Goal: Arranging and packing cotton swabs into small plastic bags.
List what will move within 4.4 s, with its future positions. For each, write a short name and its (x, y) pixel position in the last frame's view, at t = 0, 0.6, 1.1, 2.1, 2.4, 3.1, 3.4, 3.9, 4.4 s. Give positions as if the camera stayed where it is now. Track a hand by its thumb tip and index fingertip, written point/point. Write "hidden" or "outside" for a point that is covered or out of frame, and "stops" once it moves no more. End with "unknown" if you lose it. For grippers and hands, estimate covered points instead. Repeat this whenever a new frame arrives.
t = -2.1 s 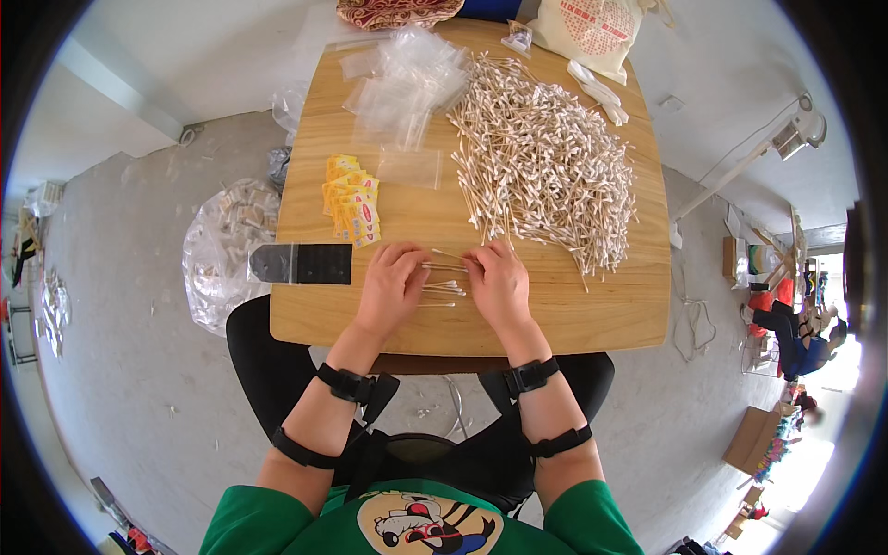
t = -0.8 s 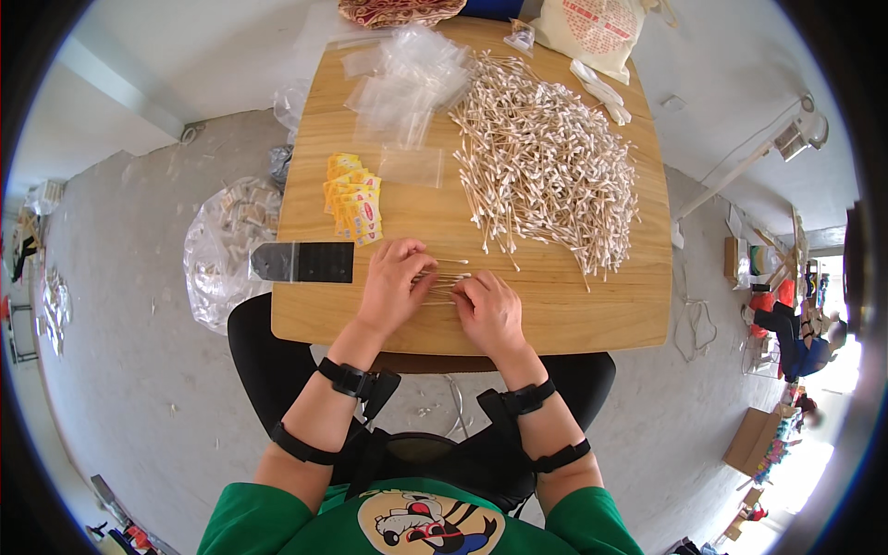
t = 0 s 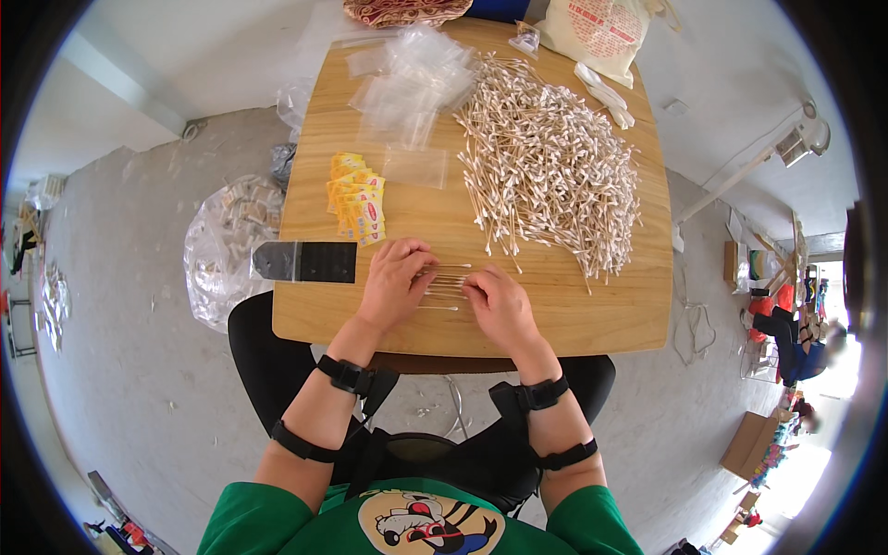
right hand: (467, 288)/(468, 287) (478, 265)/(480, 264) (479, 282)/(478, 277) (504, 259)/(509, 262) (473, 270)/(478, 270) (513, 262)/(521, 264) (486, 266)/(492, 269) (493, 258)/(500, 259) (462, 259)/(475, 260)

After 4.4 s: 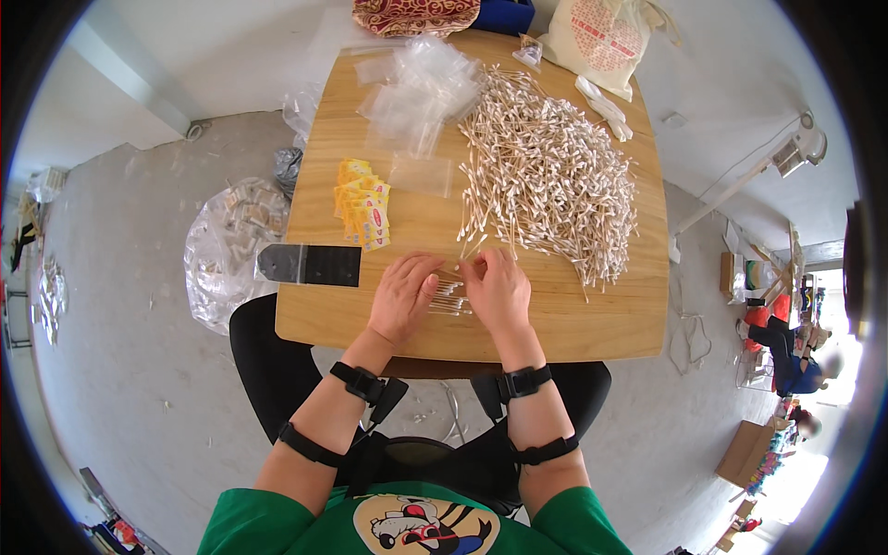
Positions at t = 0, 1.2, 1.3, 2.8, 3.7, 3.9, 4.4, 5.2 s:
left hand: (436, 275)/(439, 259) (433, 277)/(434, 262) (433, 276)/(434, 260) (432, 272)/(429, 266) (391, 270)/(415, 242) (395, 269)/(415, 242) (437, 322)/(430, 257) (432, 303)/(437, 262)
right hand: (463, 266)/(475, 267) (484, 267)/(489, 265) (480, 269)/(486, 267) (469, 282)/(470, 280) (479, 278)/(463, 253) (481, 277)/(463, 251) (503, 279)/(482, 265) (475, 307)/(463, 313)

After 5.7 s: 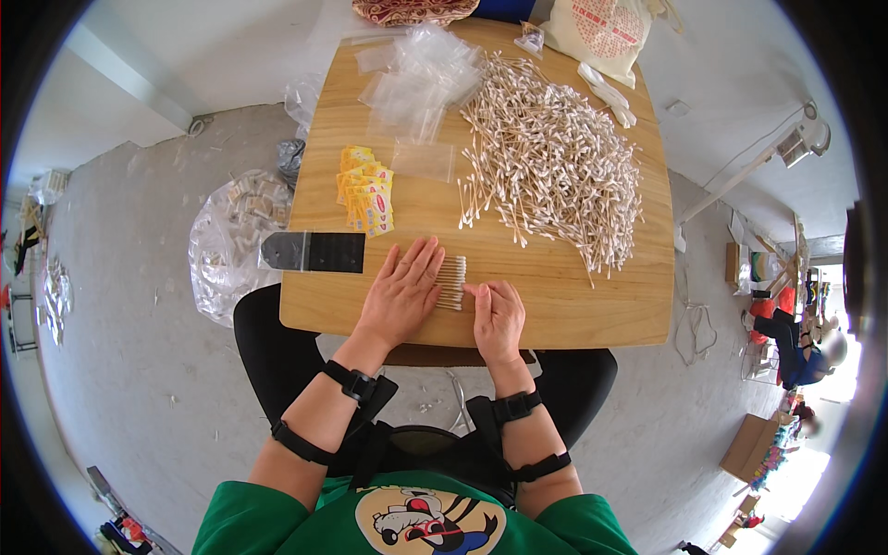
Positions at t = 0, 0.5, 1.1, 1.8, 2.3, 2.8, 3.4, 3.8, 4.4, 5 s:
row of cotton swabs: hidden hidden (447, 283) (446, 283) (446, 283) (434, 274) (441, 264) (438, 284) (440, 275) (425, 278)
right hand: (481, 286)/(468, 289) (481, 280)/(469, 282) (482, 270)/(469, 271) (471, 258)/(472, 259) (446, 305)/(458, 264) (441, 295)/(455, 258) (445, 281)/(458, 244) (448, 308)/(460, 266) (449, 301)/(461, 261) unknown

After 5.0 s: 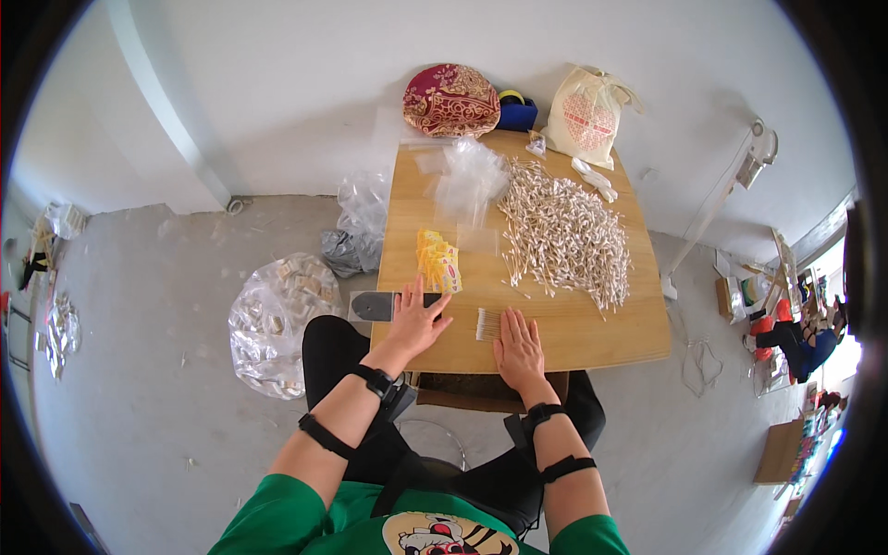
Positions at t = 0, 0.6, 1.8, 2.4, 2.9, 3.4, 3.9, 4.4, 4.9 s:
row of cotton swabs: (480, 330) (469, 333) (406, 314) (402, 312) (397, 310) stops
small clear plastic bag: hidden (380, 289) (368, 293) (368, 295) (363, 289) (357, 282) (352, 274) stops
left hand: (448, 322)/(447, 295) (431, 301)/(428, 275) (392, 319)/(385, 322) (392, 319)/(386, 323) (376, 295)/(378, 298) (348, 290)/(371, 272) (353, 293)/(371, 273) (348, 288)/(372, 269) (369, 294)/(382, 277)

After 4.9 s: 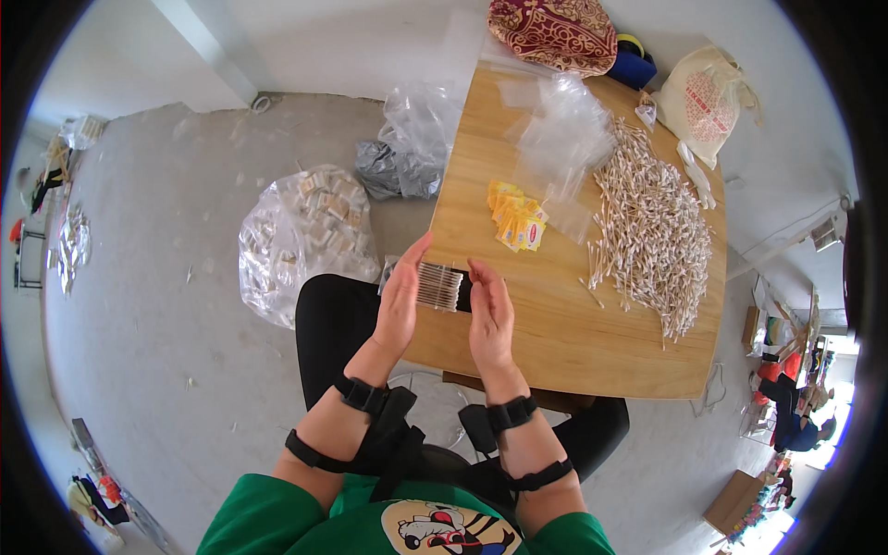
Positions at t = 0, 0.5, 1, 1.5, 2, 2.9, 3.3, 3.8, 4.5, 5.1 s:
small clear plastic bag: (391, 272) (398, 275) (395, 274) (393, 273) (393, 270) (395, 266) (395, 265) (400, 269) (412, 281) (403, 279)
single cotton swab: hidden hidden hidden hidden hidden hidden hidden (443, 289) (527, 398) hidden
single cotton swab: hidden hidden hidden hidden hidden hidden hidden hidden (589, 285) (566, 299)
left hand: (411, 267)/(430, 238) (444, 318)/(446, 278) (431, 300)/(426, 255) (438, 304)/(436, 264) (437, 301)/(426, 258) (424, 305)/(408, 260) (435, 315)/(436, 274) (439, 313)/(440, 275) (432, 302)/(434, 265) (432, 306)/(434, 269)
right hand: (478, 285)/(474, 260) (466, 317)/(455, 292) (466, 310)/(464, 283) (507, 266)/(519, 243) (534, 240)/(549, 229) (465, 301)/(466, 281) (466, 302)/(466, 298) (463, 301)/(463, 298) (539, 408)/(541, 409) (577, 313)/(581, 315)

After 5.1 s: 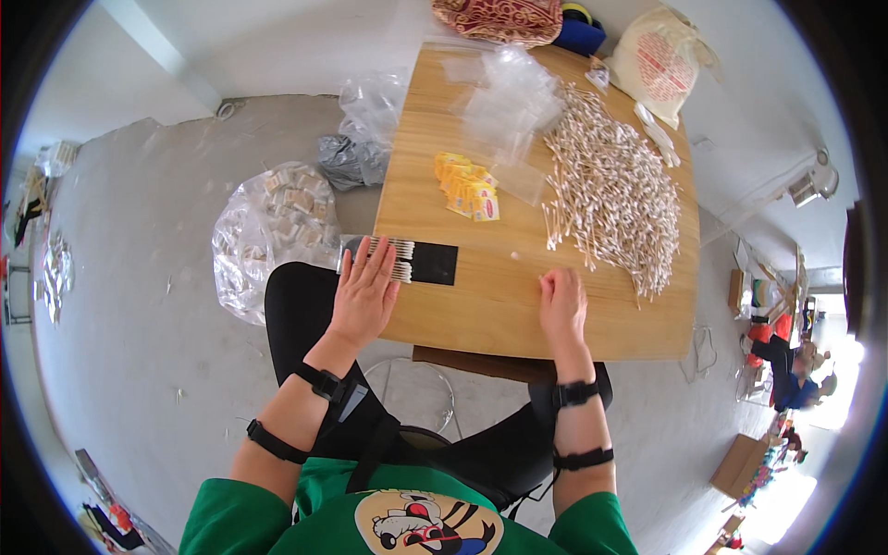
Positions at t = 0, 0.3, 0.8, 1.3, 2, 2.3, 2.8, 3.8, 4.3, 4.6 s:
yellow paper label: (486, 204) (486, 204) (486, 204) (486, 204) (486, 204) (486, 204) (491, 206) (416, 260) (406, 259) (403, 253)
single cotton swab: (531, 266) (433, 270) (416, 264) hidden hidden hidden hidden hidden hidden hidden
right hand: (544, 280)/(549, 281) (461, 276)/(460, 273) (444, 274)/(437, 264) (427, 274)/(420, 266) (412, 285)/(429, 246) (406, 290)/(423, 245) (486, 214)/(507, 210) (426, 258)/(439, 258) (408, 257)/(424, 256) (407, 258)/(419, 255)

